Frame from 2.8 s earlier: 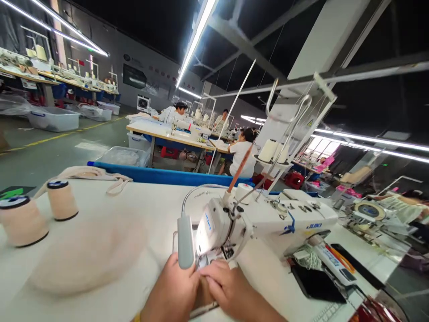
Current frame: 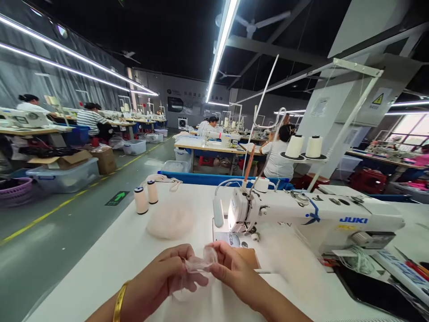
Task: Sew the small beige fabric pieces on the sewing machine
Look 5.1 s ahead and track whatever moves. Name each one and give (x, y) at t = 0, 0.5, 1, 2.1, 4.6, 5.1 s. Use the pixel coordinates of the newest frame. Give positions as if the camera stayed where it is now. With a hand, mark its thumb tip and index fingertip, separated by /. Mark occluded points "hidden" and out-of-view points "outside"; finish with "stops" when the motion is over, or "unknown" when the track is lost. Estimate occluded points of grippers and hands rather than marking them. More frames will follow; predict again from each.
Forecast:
sheer beige fabric piece: (198, 273) (167, 239) (172, 219) hidden hidden hidden
left hand: (193, 268)/(189, 271) (167, 219)/(164, 222) (158, 200)/(161, 194) (200, 252)/(211, 253) unknown
right hand: (209, 267)/(204, 254) (174, 244)/(185, 240) (182, 200)/(186, 199) outside/(283, 308) (247, 273)/(251, 263) (238, 262)/(239, 255)

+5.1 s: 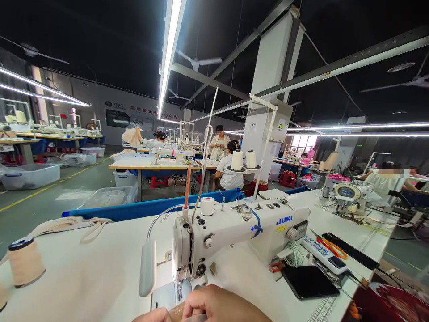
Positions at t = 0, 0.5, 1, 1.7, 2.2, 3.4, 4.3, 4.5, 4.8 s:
sheer beige fabric piece: (191, 318) outside outside outside outside outside outside stops

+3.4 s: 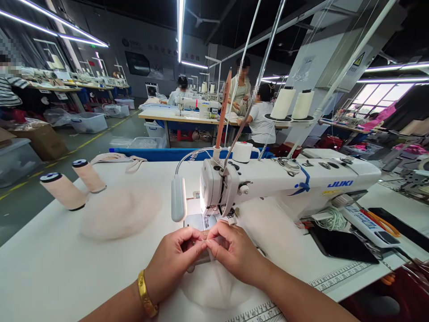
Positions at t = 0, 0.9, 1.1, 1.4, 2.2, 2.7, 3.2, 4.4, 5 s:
sheer beige fabric piece: (213, 280) (213, 277) (213, 276) (213, 276) (213, 280) (213, 282) (213, 283) (217, 277) (215, 264)
left hand: (211, 241)/(207, 248) (206, 240)/(210, 249) (206, 239)/(211, 246) (207, 242)/(211, 250) (210, 242)/(198, 249) (211, 243)/(202, 249) (213, 244)/(208, 246) (206, 239)/(210, 249) (205, 239)/(209, 240)
right hand: (209, 242)/(211, 246) (207, 241)/(204, 238) (207, 240)/(205, 238) (207, 238)/(207, 240) (210, 241)/(212, 247) (210, 241)/(211, 248) (209, 240)/(210, 249) (216, 234)/(212, 237) (217, 231)/(211, 232)

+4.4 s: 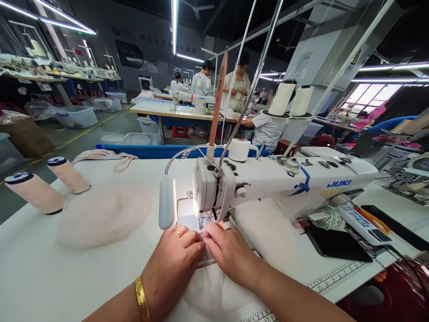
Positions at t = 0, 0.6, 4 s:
sheer beige fabric piece: (211, 284) (209, 270) (202, 241)
left hand: (200, 243)/(204, 253) (199, 243)/(203, 243) (193, 256)/(197, 256)

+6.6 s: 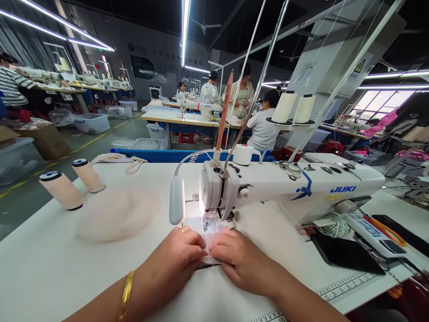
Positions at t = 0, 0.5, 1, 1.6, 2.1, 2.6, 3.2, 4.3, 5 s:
sheer beige fabric piece: (209, 248) (209, 243) (210, 242) (208, 239) (207, 234) (206, 234) (206, 252) (208, 246) (209, 241)
left hand: (204, 250)/(205, 265) (199, 244)/(199, 261) (199, 245)/(207, 256) (197, 239)/(202, 249) (196, 232)/(199, 243) unknown
right hand: (225, 256)/(216, 264) (227, 252)/(221, 258) (224, 250)/(212, 256) (223, 243)/(206, 242) (221, 240)/(205, 236) (220, 240)/(203, 236) (213, 252)/(205, 250) (224, 243)/(212, 245) (221, 252)/(216, 259)

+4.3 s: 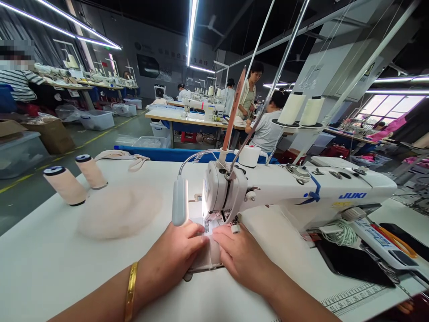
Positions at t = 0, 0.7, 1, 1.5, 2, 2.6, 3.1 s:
sheer beige fabric piece: (210, 248) (211, 243) (210, 239) (210, 234) (200, 238) (188, 260) (206, 258)
left hand: (199, 241)/(205, 250) (199, 250)/(201, 268) (197, 245)/(204, 256) (201, 230)/(205, 239) (192, 244)/(193, 243) (184, 228)/(183, 239) (195, 241)/(203, 245)
right hand: (225, 246)/(213, 247) (222, 255)/(218, 261) (226, 248)/(216, 253) (225, 240)/(211, 231) (216, 250)/(201, 247) (207, 309)/outside (212, 250)/(214, 256)

